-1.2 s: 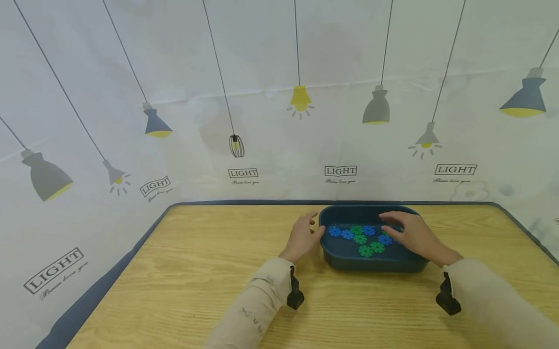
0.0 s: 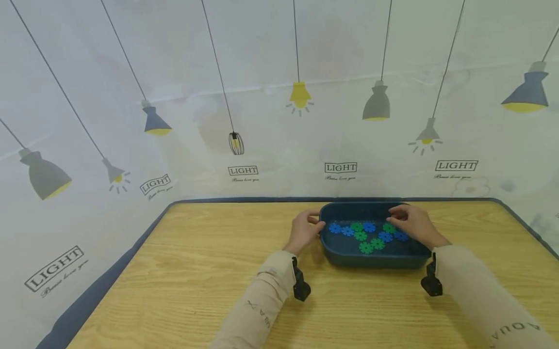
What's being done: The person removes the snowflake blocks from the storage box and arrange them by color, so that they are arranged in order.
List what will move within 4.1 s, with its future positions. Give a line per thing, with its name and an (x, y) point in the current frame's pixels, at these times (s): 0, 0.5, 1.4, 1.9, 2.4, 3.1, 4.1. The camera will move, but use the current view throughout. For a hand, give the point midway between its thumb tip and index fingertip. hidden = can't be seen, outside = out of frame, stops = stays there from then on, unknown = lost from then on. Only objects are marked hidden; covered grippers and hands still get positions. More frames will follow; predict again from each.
blue snowflake block: (401, 236) (401, 236) (398, 238) (390, 238) (384, 241) stops
right hand: (383, 214) (382, 220) (384, 228) (386, 233) (383, 238) stops

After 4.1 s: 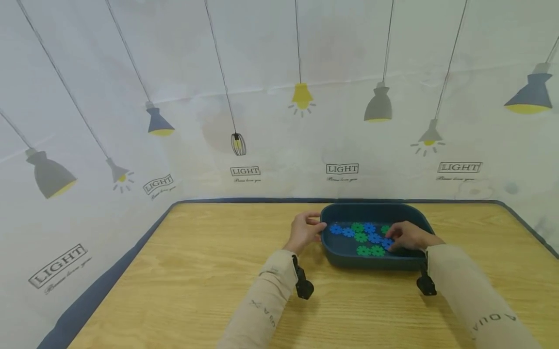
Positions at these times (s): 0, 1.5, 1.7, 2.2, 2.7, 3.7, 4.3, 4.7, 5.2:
blue snowflake block: (387, 243) (371, 241) (364, 247) (350, 275) (342, 288) (332, 284) stops
right hand: (383, 242) (368, 234) (363, 240) (347, 265) (338, 279) (330, 275) (330, 275) (332, 274) (347, 253)

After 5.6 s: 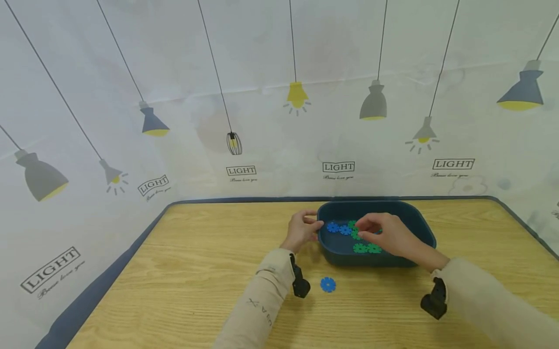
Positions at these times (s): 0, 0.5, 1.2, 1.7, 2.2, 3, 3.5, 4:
right hand: (354, 230) (363, 225) (366, 227) (369, 231) (367, 234) (367, 230) (360, 229) (359, 229)

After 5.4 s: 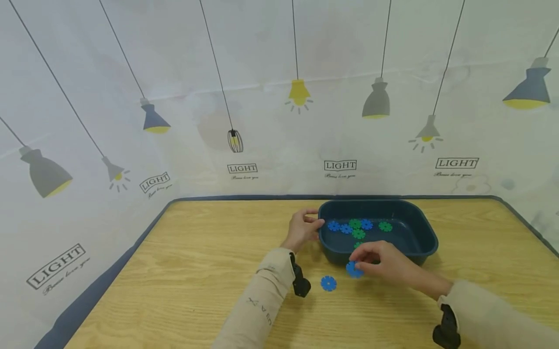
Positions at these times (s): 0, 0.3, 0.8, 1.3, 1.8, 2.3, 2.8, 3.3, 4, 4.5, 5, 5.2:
blue snowflake block: (355, 269) (351, 284) (351, 285) (349, 284) stops
right hand: (350, 259) (347, 272) (346, 274) (344, 273) (342, 273) (342, 274) (345, 272) (357, 248) (362, 207) (362, 209) (363, 215) (362, 217)

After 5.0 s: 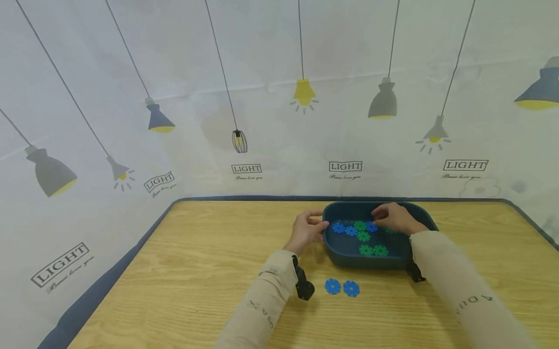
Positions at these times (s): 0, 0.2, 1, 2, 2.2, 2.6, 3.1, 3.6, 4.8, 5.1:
blue snowflake block: (372, 227) (372, 227) (370, 229) (367, 234) (368, 235) (367, 239) (364, 238) (368, 233) (372, 274) (372, 288)
right hand: (369, 216) (368, 219) (364, 226) (364, 232) (366, 232) (364, 233) (360, 231) (365, 226) (369, 265) (368, 277)

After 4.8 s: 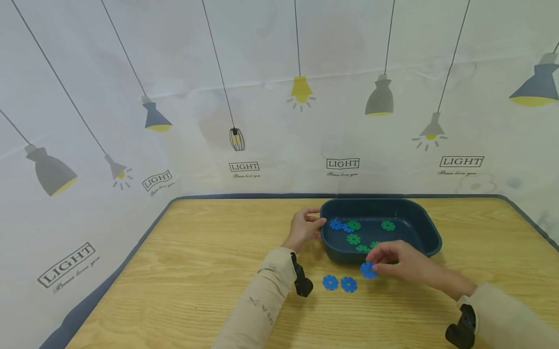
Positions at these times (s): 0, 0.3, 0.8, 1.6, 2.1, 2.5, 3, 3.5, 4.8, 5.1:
blue snowflake block: (369, 269) (369, 283) stops
right hand: (366, 261) (366, 273) (364, 275) (363, 276) (363, 275) (364, 272) (356, 242) (345, 216) (341, 218) (341, 223)

